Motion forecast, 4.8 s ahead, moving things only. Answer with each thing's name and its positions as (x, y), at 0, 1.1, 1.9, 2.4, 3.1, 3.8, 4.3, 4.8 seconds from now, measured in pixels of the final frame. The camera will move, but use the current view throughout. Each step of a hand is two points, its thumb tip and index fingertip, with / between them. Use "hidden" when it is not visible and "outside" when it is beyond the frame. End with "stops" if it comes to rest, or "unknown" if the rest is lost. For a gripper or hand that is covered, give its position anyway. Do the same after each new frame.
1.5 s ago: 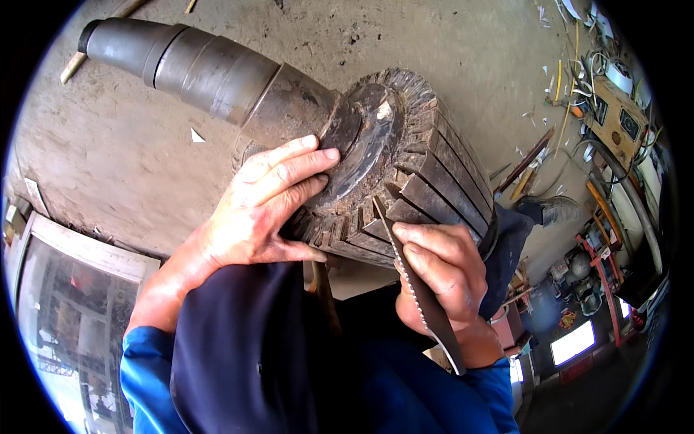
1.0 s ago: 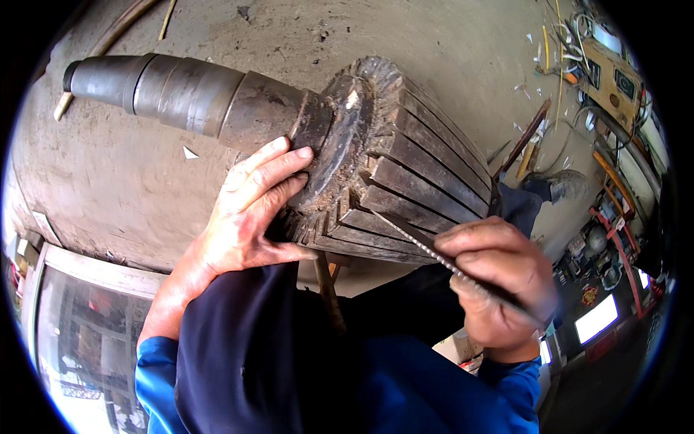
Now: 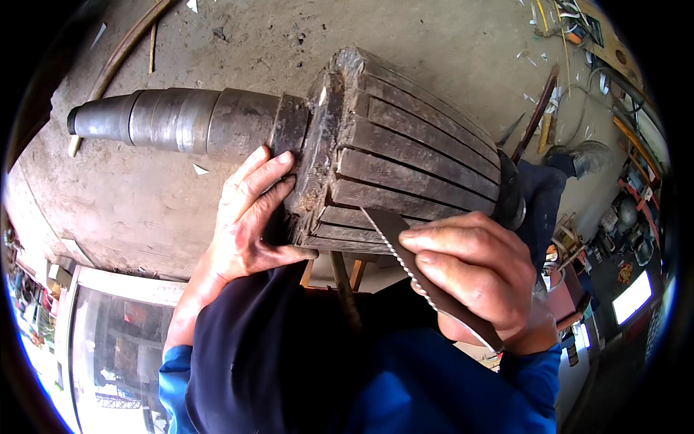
serrated metal saw blade: (427, 282) (457, 273) (445, 280) (440, 267) (467, 188) (449, 218) (412, 269) (399, 282)
left hand: (311, 254)/(288, 182) (306, 255)/(285, 186) (303, 256)/(284, 187) (314, 249)/(290, 177) (312, 263)/(291, 190) (313, 265)/(303, 191) (318, 256)/(308, 184) (316, 257)/(309, 183)
right hand: (407, 286)/(423, 263) (416, 257)/(431, 238) (415, 259)/(429, 246) (413, 262)/(429, 246) (429, 210)/(436, 195) (431, 233)/(435, 222) (395, 269)/(402, 251) (390, 275)/(398, 245)

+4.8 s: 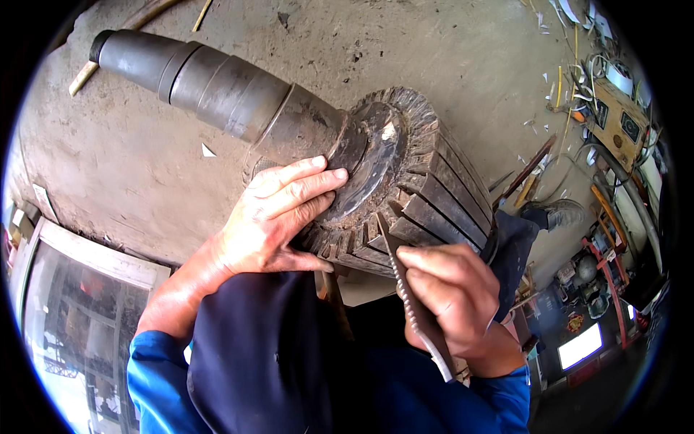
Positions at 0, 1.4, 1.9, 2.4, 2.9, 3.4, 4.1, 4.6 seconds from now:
serrated metal saw blade: (415, 299) (471, 312) (490, 304) (513, 264) (476, 307) (488, 286) (510, 250) (433, 310)
left hand: (315, 263)/(329, 193) (302, 252)/(289, 184) (305, 259)/(292, 183) (314, 250)/(304, 182) (306, 260)/(300, 177) (314, 254)/(305, 171) (305, 259)/(299, 179) (308, 258)/(303, 176)
right hand: (406, 292)/(421, 269) (455, 323)/(481, 315) (479, 300)/(500, 288) (511, 276)/(508, 250) (451, 296)/(472, 284) (473, 293)/(482, 273) (505, 252)/(495, 239) (428, 292)/(452, 279)

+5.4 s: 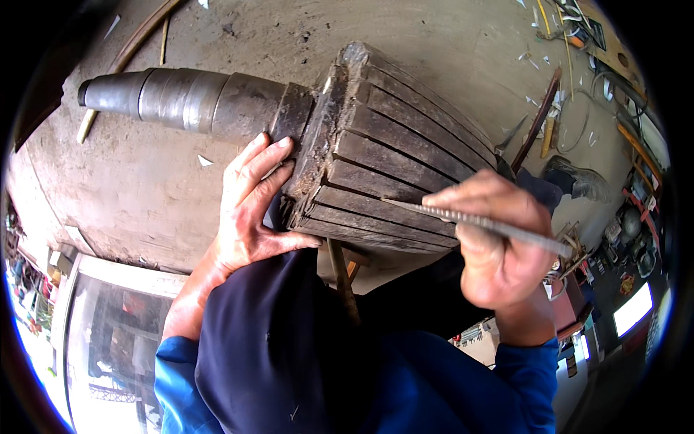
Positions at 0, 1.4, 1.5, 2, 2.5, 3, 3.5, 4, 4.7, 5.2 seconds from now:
serrated metal saw blade: (477, 222) (468, 216) (476, 221) (495, 254) (502, 239) (459, 270) (505, 202) (480, 273) (514, 200) (509, 201)
left hand: (316, 244)/(288, 163) (328, 242)/(303, 159) (329, 242)/(304, 159) (308, 240)/(277, 156) (307, 239)/(263, 168) (311, 239)/(272, 157) (313, 241)/(273, 160) (318, 235)/(286, 151) (323, 231)/(289, 146) (317, 235)/(281, 150)
right hand: (444, 227)/(452, 204) (439, 223)/(451, 206) (430, 222)/(443, 204) (470, 250)/(480, 234) (466, 227)/(483, 222) (432, 251)/(455, 238) (470, 213)/(475, 207) (454, 250)/(470, 241) (499, 202)/(495, 188) (473, 211)/(473, 202)

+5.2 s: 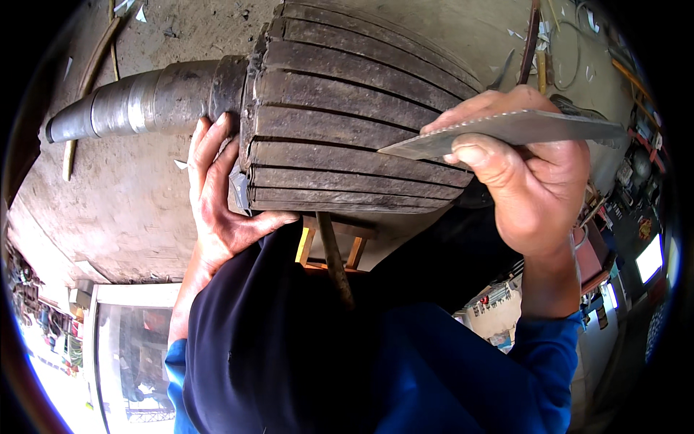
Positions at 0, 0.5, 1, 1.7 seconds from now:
serrated metal saw blade: (501, 130) (431, 232) (435, 165) (510, 284)
left hand: (300, 216)/(240, 135) (293, 221)/(250, 164) (312, 237)/(321, 215) (322, 214)/(337, 203)
right hand: (456, 150)/(456, 140) (400, 228)/(419, 199) (479, 337)/(456, 277) (506, 235)/(472, 208)

